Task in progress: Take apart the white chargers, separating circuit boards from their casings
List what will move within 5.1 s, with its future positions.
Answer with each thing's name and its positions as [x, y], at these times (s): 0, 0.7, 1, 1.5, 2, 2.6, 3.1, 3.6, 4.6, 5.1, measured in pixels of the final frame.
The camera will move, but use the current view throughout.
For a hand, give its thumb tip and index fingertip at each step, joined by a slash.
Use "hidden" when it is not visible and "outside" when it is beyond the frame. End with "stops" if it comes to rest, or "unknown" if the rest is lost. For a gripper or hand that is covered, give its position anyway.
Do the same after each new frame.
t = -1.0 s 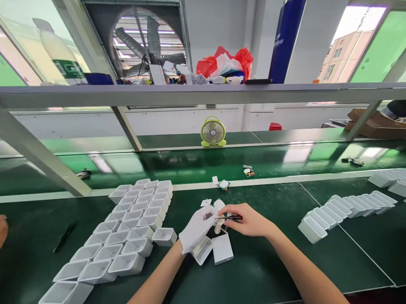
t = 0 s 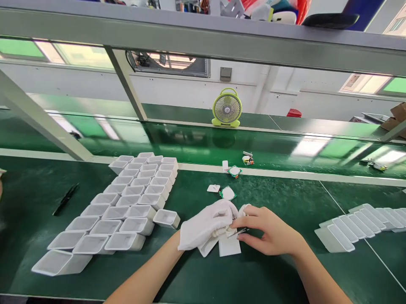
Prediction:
black tweezers: [240, 231] [239, 233] [237, 234] [234, 237] [235, 239] [234, 243] [257, 229] [251, 240] [245, 247] [243, 267]
left hand: [233, 219]/[228, 226] [220, 200]/[219, 202] [231, 223]/[230, 223] [220, 219]/[227, 225] [219, 220]/[224, 223] [225, 226]/[228, 232] [231, 219]/[234, 218] [231, 225]/[227, 237] [233, 222]/[242, 225] [223, 236]/[228, 243]
right hand: [239, 234]/[230, 230] [239, 225]/[222, 228] [245, 219]/[230, 206] [243, 217]/[228, 214] [224, 243]/[219, 237] [238, 226]/[230, 230] [250, 254]/[215, 205] [235, 268]/[207, 212] [239, 231]/[234, 239] [228, 265]/[199, 242]

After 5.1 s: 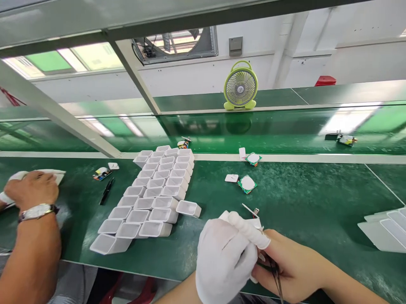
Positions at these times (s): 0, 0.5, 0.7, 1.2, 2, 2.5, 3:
black tweezers: [274, 272] [271, 270] [273, 234] [287, 224] [316, 205] [319, 228] [322, 252]
white charger casing: [188, 209] [188, 209] [188, 209] [201, 203] [234, 211] [242, 229] [242, 230]
circuit board with plug cap: [247, 183] [247, 183] [247, 183] [243, 181] [280, 216] [273, 226] [266, 235]
left hand: [247, 234]/[254, 242] [244, 234]/[261, 244] [223, 222]/[231, 214] [199, 205]/[201, 204] [235, 209]/[243, 202] [236, 215]/[253, 217] [238, 215]/[254, 218]
right hand: [254, 264]/[222, 241] [255, 277]/[222, 249] [250, 226]/[245, 226] [239, 187]/[246, 182] [296, 237]/[272, 192] unknown

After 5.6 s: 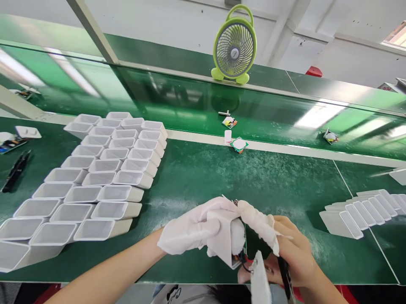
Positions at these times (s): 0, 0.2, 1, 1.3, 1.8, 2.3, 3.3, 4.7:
black tweezers: [285, 274] [279, 266] [271, 180] [293, 196] [244, 218] [233, 224] hidden hidden
white charger casing: hidden [228, 241] [200, 188] [201, 192] [197, 193] [196, 193] [213, 155] [219, 121]
circuit board with plug cap: [237, 238] [240, 241] [199, 185] [199, 189] [197, 193] [196, 194] [222, 144] [219, 113]
circuit board with plug cap: [330, 137] [330, 137] [330, 137] [330, 137] [330, 137] [330, 137] [330, 137] [264, 156]
white charger casing: [138, 167] [138, 167] [138, 167] [138, 167] [138, 167] [138, 167] [138, 167] [191, 174]
white charger casing: [144, 156] [144, 156] [144, 156] [144, 156] [144, 156] [144, 156] [144, 156] [203, 169]
right hand: [246, 251]/[250, 248] [245, 257]/[254, 250] [262, 177]/[258, 183] [259, 190]/[254, 186] [220, 201]/[207, 205] [216, 202]/[211, 224] [219, 153]/[222, 148] [259, 155]/[270, 154]

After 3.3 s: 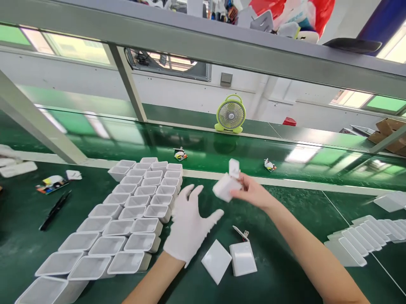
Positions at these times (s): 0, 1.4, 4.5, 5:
white charger casing: [225, 188] [171, 161] stops
circuit board with plug cap: [231, 180] [119, 152] stops
circuit board with plug cap: [270, 165] [261, 188] hidden [246, 246]
white charger casing: [162, 202] [204, 207] [235, 248] [229, 237]
white charger casing: [166, 192] [213, 202] stops
left hand: [213, 209]/[203, 188] [211, 209]/[205, 193] [234, 261]/[244, 225] unknown
right hand: [229, 187]/[229, 183] [257, 188]/[266, 186] unknown

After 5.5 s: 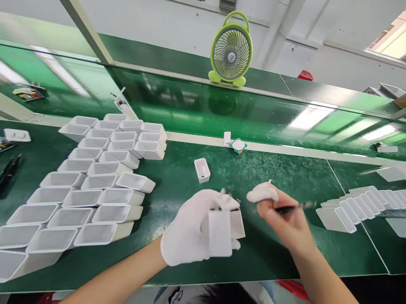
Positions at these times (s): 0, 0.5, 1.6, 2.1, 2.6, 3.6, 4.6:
black tweezers: [289, 209] [277, 210] hidden hidden hidden [299, 217] [287, 233]
circuit board with plug cap: [212, 201] [200, 188] [201, 202] [203, 219] [266, 122] [239, 116] [239, 116]
circuit board with plug cap: [239, 146] [239, 146] [239, 146] [239, 146] [239, 146] [266, 218] [248, 225]
white charger casing: [206, 203] [201, 194] [196, 200] [193, 251] [266, 128] [240, 123] [240, 123]
white charger casing: [202, 170] [202, 170] [202, 170] [202, 170] [204, 171] [223, 207] [224, 224]
right hand: [263, 208]/[251, 196] [259, 209]/[254, 204] unknown

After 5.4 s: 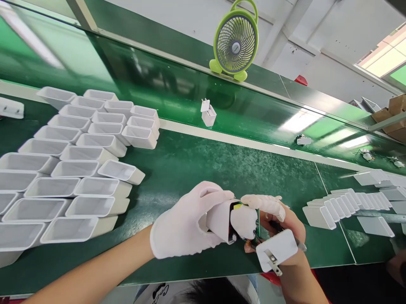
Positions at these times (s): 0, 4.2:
black tweezers: [285, 234] [274, 225]
circuit board with plug cap: [244, 221] [220, 234]
white charger casing: [221, 220] [218, 230]
left hand: [224, 230]/[238, 198] [231, 234]/[232, 221]
right hand: [241, 242]/[248, 202] [253, 225]/[247, 190]

